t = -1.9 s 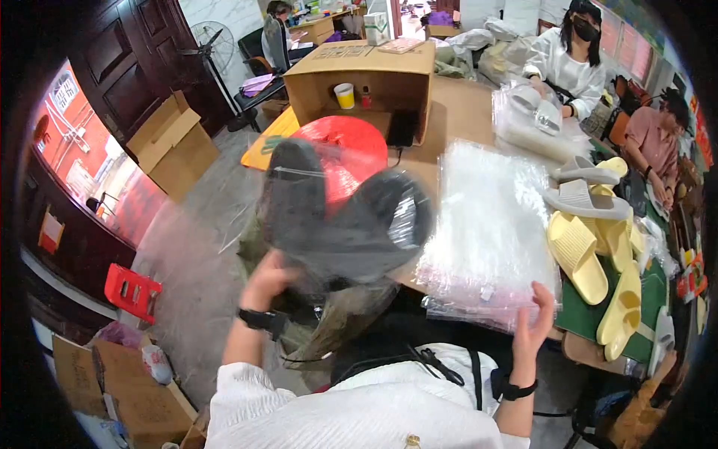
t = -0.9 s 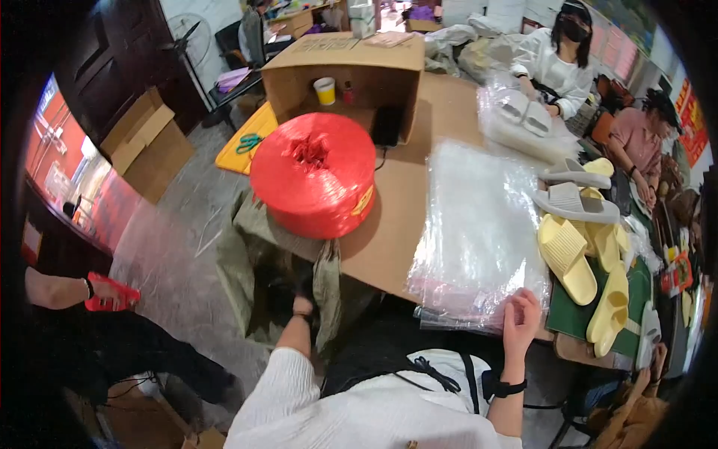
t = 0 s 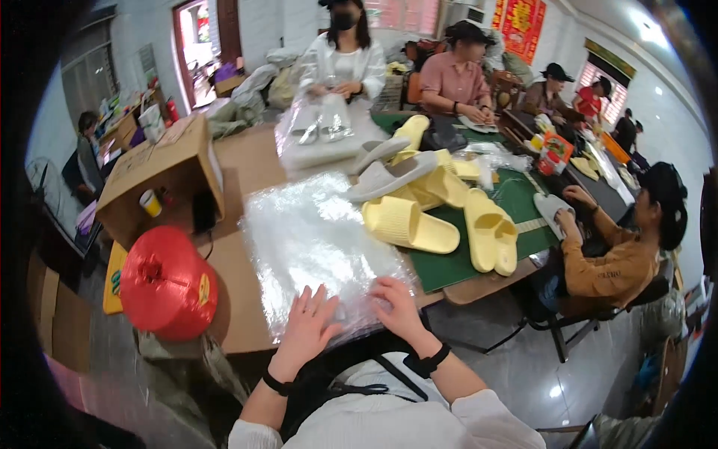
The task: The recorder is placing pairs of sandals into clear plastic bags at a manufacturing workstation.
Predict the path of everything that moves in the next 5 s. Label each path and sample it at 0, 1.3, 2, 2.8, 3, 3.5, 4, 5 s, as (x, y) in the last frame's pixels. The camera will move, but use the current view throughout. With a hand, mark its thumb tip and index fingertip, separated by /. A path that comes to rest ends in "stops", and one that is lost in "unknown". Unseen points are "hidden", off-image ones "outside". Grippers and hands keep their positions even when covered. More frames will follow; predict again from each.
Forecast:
pair of yellow sandals: (490, 232) (399, 268) (415, 288) (432, 297) (415, 307) (434, 294) (407, 318) (389, 328)
left hand: (337, 327)/(334, 302) (343, 333)/(333, 301) (345, 349)/(331, 303) (312, 309)/(317, 306) (310, 307)/(315, 304) (340, 333)/(334, 314) (328, 324)/(326, 307) (338, 315)/(347, 306)
right hand: (375, 304)/(376, 294) (409, 272)/(412, 268) (426, 288)/(424, 290) (439, 303)/(437, 291) (424, 315)/(427, 301) (441, 303)/(440, 293) (418, 323)/(419, 311) (394, 332)/(408, 333)

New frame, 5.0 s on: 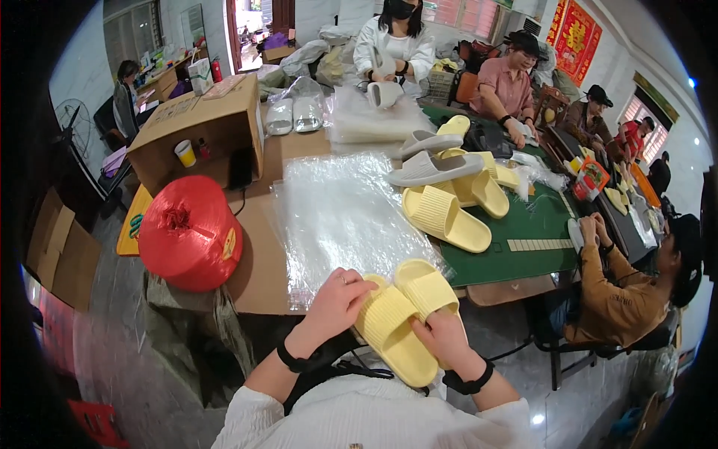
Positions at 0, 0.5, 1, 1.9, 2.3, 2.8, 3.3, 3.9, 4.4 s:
pair of yellow sandals: (409, 317) (372, 274) (356, 234) (354, 246) (352, 249) (352, 245) (356, 240) (370, 260) (210, 374)
clear plastic bag: (352, 230) (355, 237) (359, 233) (357, 247) (354, 235) (352, 232) (355, 231) (365, 253) (209, 375)
left hand: (363, 294)/(374, 286) (375, 315)/(387, 312) (355, 320)/(364, 319) (314, 330)/(318, 324) (302, 279)/(306, 289) (312, 277)/(304, 274) (335, 275)/(330, 260) (345, 323)/(331, 283) (192, 400)/(193, 385)
right hand: (413, 321)/(425, 325) (374, 283)/(387, 286) (357, 244)/(366, 228) (435, 299)/(431, 296) (431, 275)/(435, 274) (377, 283)/(380, 270) (382, 284)/(398, 261) (375, 307)/(381, 286) (392, 279)/(398, 263)

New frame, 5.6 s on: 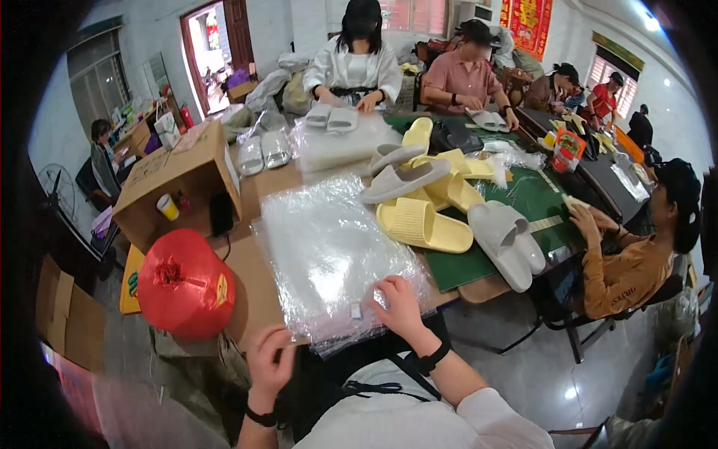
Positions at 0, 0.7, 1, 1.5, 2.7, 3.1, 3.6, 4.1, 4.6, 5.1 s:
pair of light gray sandals: (403, 173) (403, 173) (390, 171) (375, 136) (320, 278) (373, 285) (466, 302) (446, 307) (411, 321) (375, 301)
left hand: (288, 345)/(285, 335) (356, 323)/(348, 299) (354, 325)/(347, 301) (355, 323)/(347, 299) (354, 328)/(346, 308) (362, 338)/(350, 300) (370, 342)/(360, 298) (332, 302)/(346, 294) (349, 314)/(358, 291) (373, 337)/(397, 317)
right hand: (372, 302)/(379, 285) (397, 149)/(429, 143) (406, 164)/(430, 167) (420, 161)/(418, 162) (318, 281)/(323, 269) (382, 282)/(383, 278) (472, 301)/(469, 289) (459, 309)/(458, 290) (417, 336)/(423, 328) (382, 312)/(385, 306)

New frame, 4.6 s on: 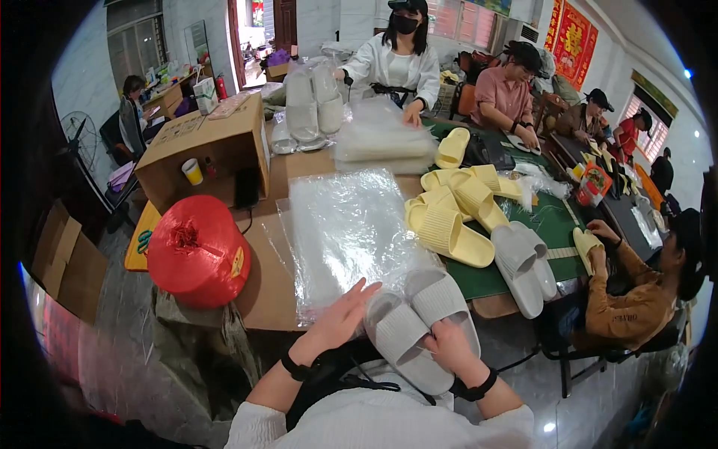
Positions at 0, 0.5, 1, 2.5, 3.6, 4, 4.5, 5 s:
pair of light gray sandals: (422, 326) (390, 300) (360, 253) (366, 259) (197, 320) (231, 381) (186, 367) hidden
clear plastic bag: (357, 247) (362, 252) (364, 254) (362, 251) (197, 318) (230, 383) (187, 368) hidden
left hand: (364, 308)/(377, 287) (385, 335)/(413, 319) (345, 344)/(362, 321) (322, 316)/(318, 315) (194, 371)/(185, 345) (213, 387)/(214, 387) (178, 374)/(182, 370) (243, 369)/(243, 367)
right hand: (425, 341)/(431, 334) (395, 312)/(399, 306) (357, 273)/(368, 255) (422, 280)/(425, 275) (413, 293)/(418, 276) (414, 296)/(416, 287) (412, 295)/(415, 285) (403, 300)/(406, 289)

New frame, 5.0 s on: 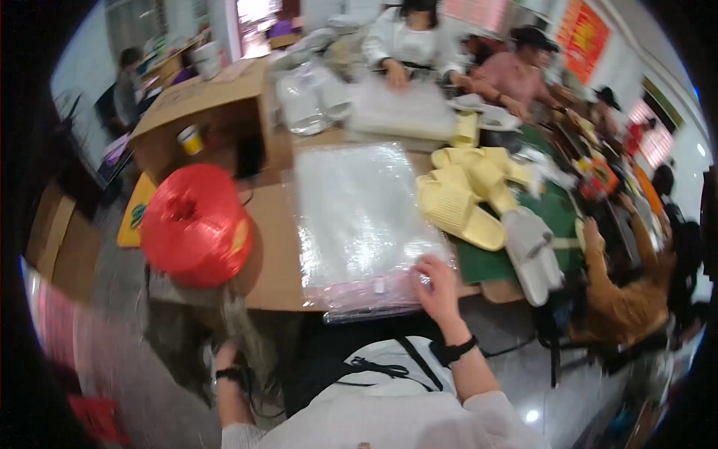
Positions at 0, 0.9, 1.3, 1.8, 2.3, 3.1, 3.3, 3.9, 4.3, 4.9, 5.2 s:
pair of light gray sandals: (533, 251) (533, 251) (525, 250) (504, 235) (411, 230) (517, 279) (517, 289) (421, 314) (432, 306) (427, 300) (405, 290)
left hand: (239, 347)/(239, 345) (376, 296)/(378, 269) unknown
right hand: (416, 280)/(420, 269) (531, 258)/(544, 249) (535, 248)/(534, 240) (516, 242)/(515, 228) (405, 232)/(420, 219) (505, 290)/(508, 278) (502, 260)/(507, 248) (436, 327)/(438, 307) (437, 320)/(444, 313) (423, 312)/(431, 305) (413, 299)/(419, 292)

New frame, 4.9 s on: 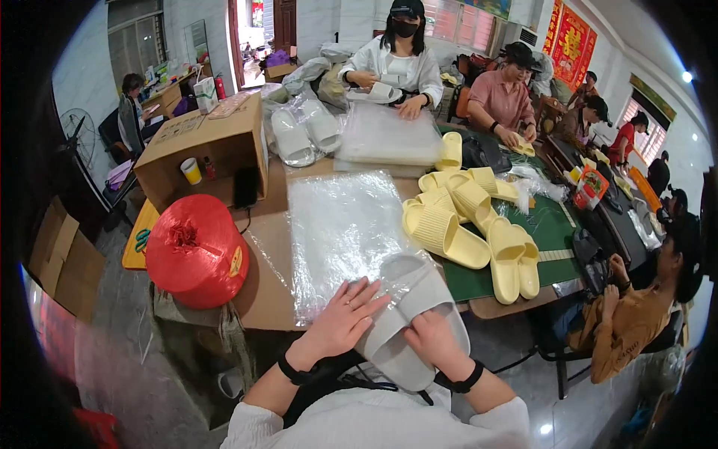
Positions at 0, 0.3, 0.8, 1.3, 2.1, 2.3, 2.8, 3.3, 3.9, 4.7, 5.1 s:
pair of light gray sandals: (411, 318) (389, 309) (373, 262) (358, 241) (358, 258) (357, 259) (371, 254) (353, 257) (294, 257) (192, 365) (230, 359)
clear plastic bag: (353, 247) (357, 248) (357, 250) (358, 249) (358, 256) (356, 253) (366, 251) (352, 251) (295, 253) (193, 366) (229, 359)
left hand: (368, 319)/(387, 296) (384, 329)/(406, 308) (383, 329)/(407, 311) (369, 336)/(392, 325) (319, 314)/(316, 327) (308, 316)/(309, 322) (309, 302)/(310, 301) (325, 302)/(323, 290) (276, 338)/(275, 313) (184, 376)/(188, 376) (241, 349)/(238, 346)
right hand: (406, 329)/(414, 323) (397, 317)/(403, 311) (379, 265)/(386, 263) (357, 233)/(366, 233) (431, 284)/(428, 284) (416, 299)/(414, 299) (443, 268)/(443, 263) (390, 301)/(408, 285) (388, 309)/(393, 281) (403, 298)/(405, 280) (399, 299)/(406, 283)

